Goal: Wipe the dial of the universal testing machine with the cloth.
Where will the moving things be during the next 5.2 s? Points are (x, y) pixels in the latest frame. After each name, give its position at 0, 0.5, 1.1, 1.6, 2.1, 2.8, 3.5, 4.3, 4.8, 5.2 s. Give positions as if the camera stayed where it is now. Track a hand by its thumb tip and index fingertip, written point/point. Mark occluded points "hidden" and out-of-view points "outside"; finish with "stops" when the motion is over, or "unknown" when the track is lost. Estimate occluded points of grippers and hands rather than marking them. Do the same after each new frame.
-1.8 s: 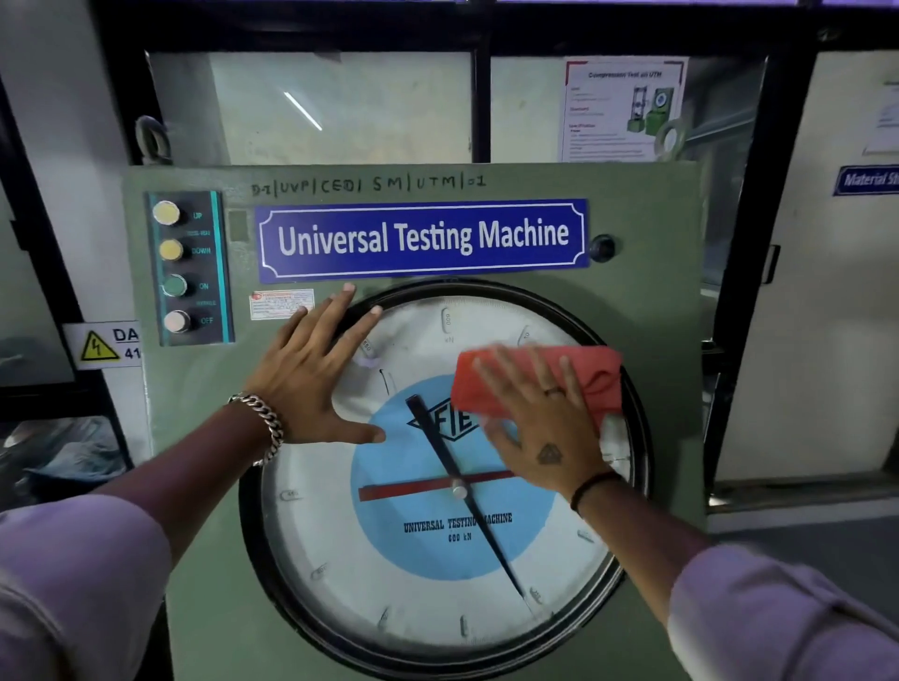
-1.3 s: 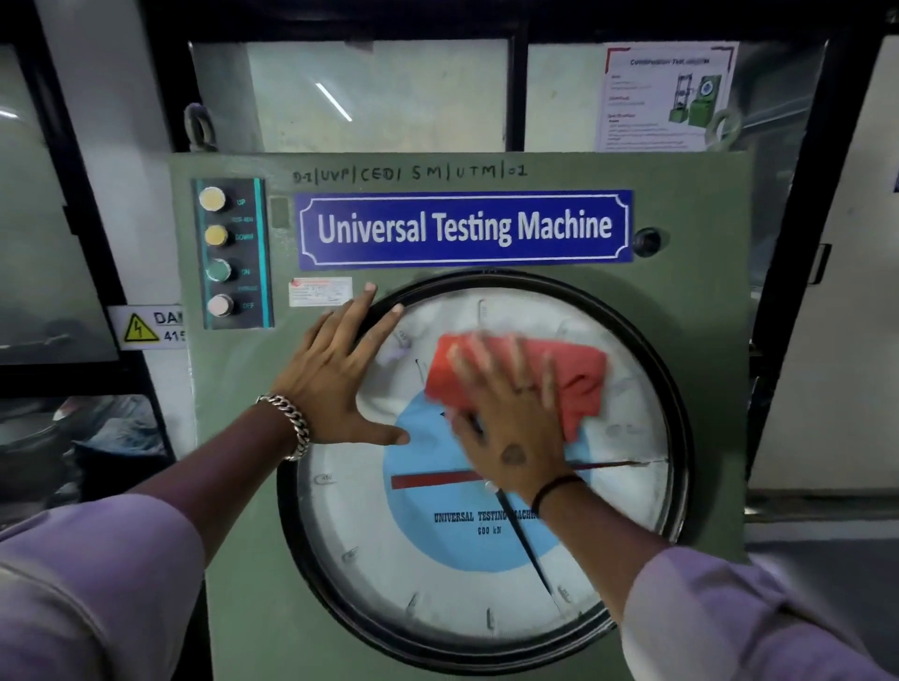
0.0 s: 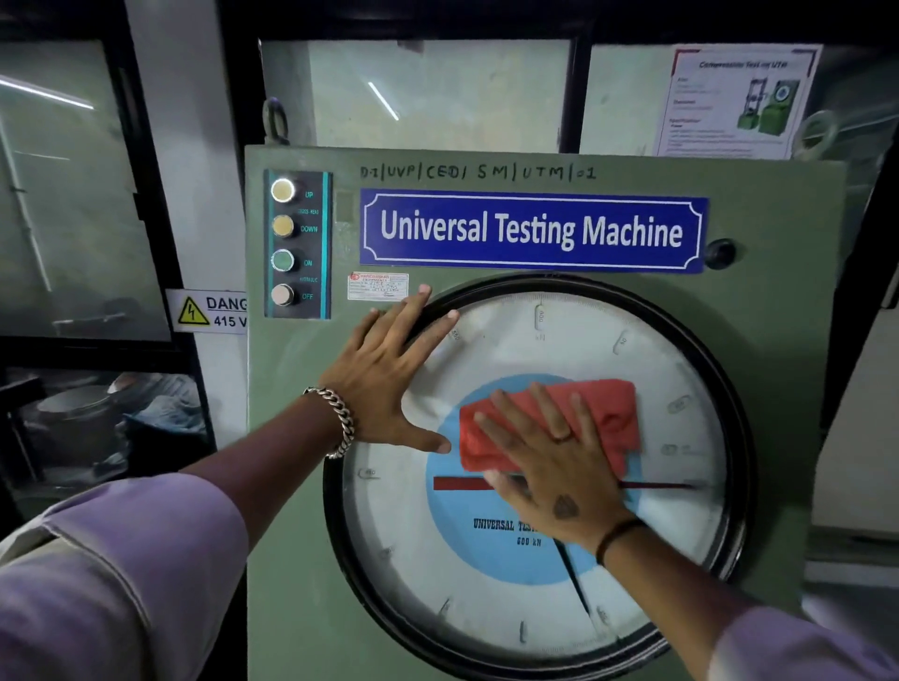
red cloth: (562, 417) (623, 362) (650, 384) (637, 376) (585, 326) (533, 372) (520, 368) (481, 303) (529, 285) (530, 273)
left hand: (455, 444)/(453, 308) (492, 411)/(520, 280) (495, 416)/(518, 289) (500, 415)/(515, 283) (484, 418)/(471, 286) (458, 442)/(434, 317) (437, 481)/(396, 358) (441, 473)/(385, 344) (460, 439)/(424, 314) (481, 411)/(461, 283)
right hand: (496, 447)/(493, 384) (549, 388)/(558, 329) (570, 405)/(590, 348) (572, 413)/(594, 353) (529, 370)/(521, 311) (494, 427)/(458, 377) (469, 427)/(444, 369) (468, 366)/(417, 318) (506, 323)/(481, 263) (506, 289)/(496, 250)

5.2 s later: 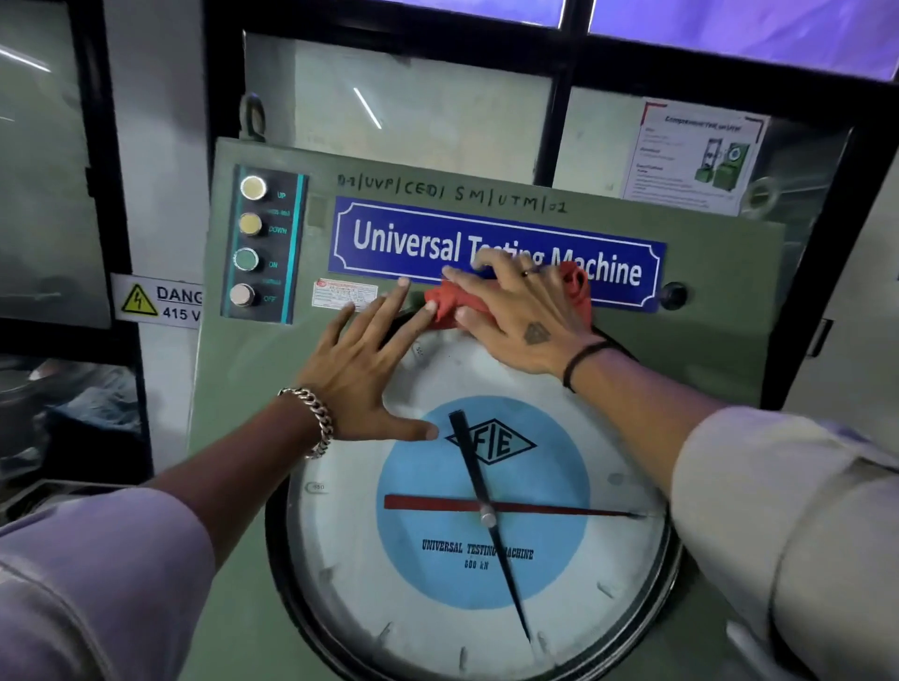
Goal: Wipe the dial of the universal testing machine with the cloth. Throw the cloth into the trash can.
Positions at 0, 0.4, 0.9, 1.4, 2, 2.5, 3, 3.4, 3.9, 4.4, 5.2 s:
red cloth: (499, 298) (553, 306) (602, 331) (637, 367) (642, 389) (604, 396) (575, 397) (458, 440) outside hidden hidden
left hand: (439, 431)/(430, 301) (479, 423)/(489, 286) (529, 415)/(561, 286) (548, 415)/(584, 294) (504, 425)/(536, 302) (468, 442)/(482, 315) (436, 470)/(449, 317) (364, 491)/(364, 310) outside unknown
right hand: (474, 311)/(467, 271) (518, 309)/(519, 281) (574, 333)/(585, 305) (606, 363)/(626, 331) (561, 389)/(591, 336) (539, 403)/(562, 350) (519, 416)/(499, 363) (440, 388)/(416, 342) (62, 640)/(43, 556) unknown

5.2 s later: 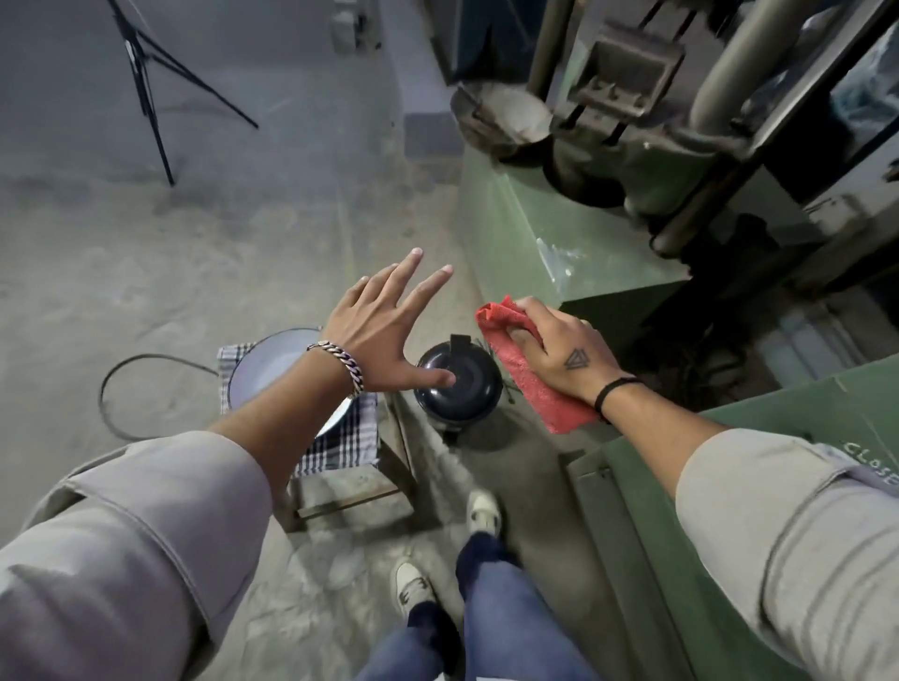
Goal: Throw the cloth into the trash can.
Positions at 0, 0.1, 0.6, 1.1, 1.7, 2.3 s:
red cloth: (531, 371) (517, 380) (490, 373) (484, 394) (444, 375) (444, 373)
left hand: (460, 382)/(447, 264) (450, 392)/(438, 282) (444, 382)/(431, 304) (443, 390)/(432, 320) (436, 398)/(431, 337) (433, 375)/(424, 318)
right hand: (512, 329)/(510, 312) (501, 338)/(498, 322) (475, 341)/(475, 335) (473, 371)/(470, 363) (455, 383)/(446, 366) (443, 374)/(446, 354)

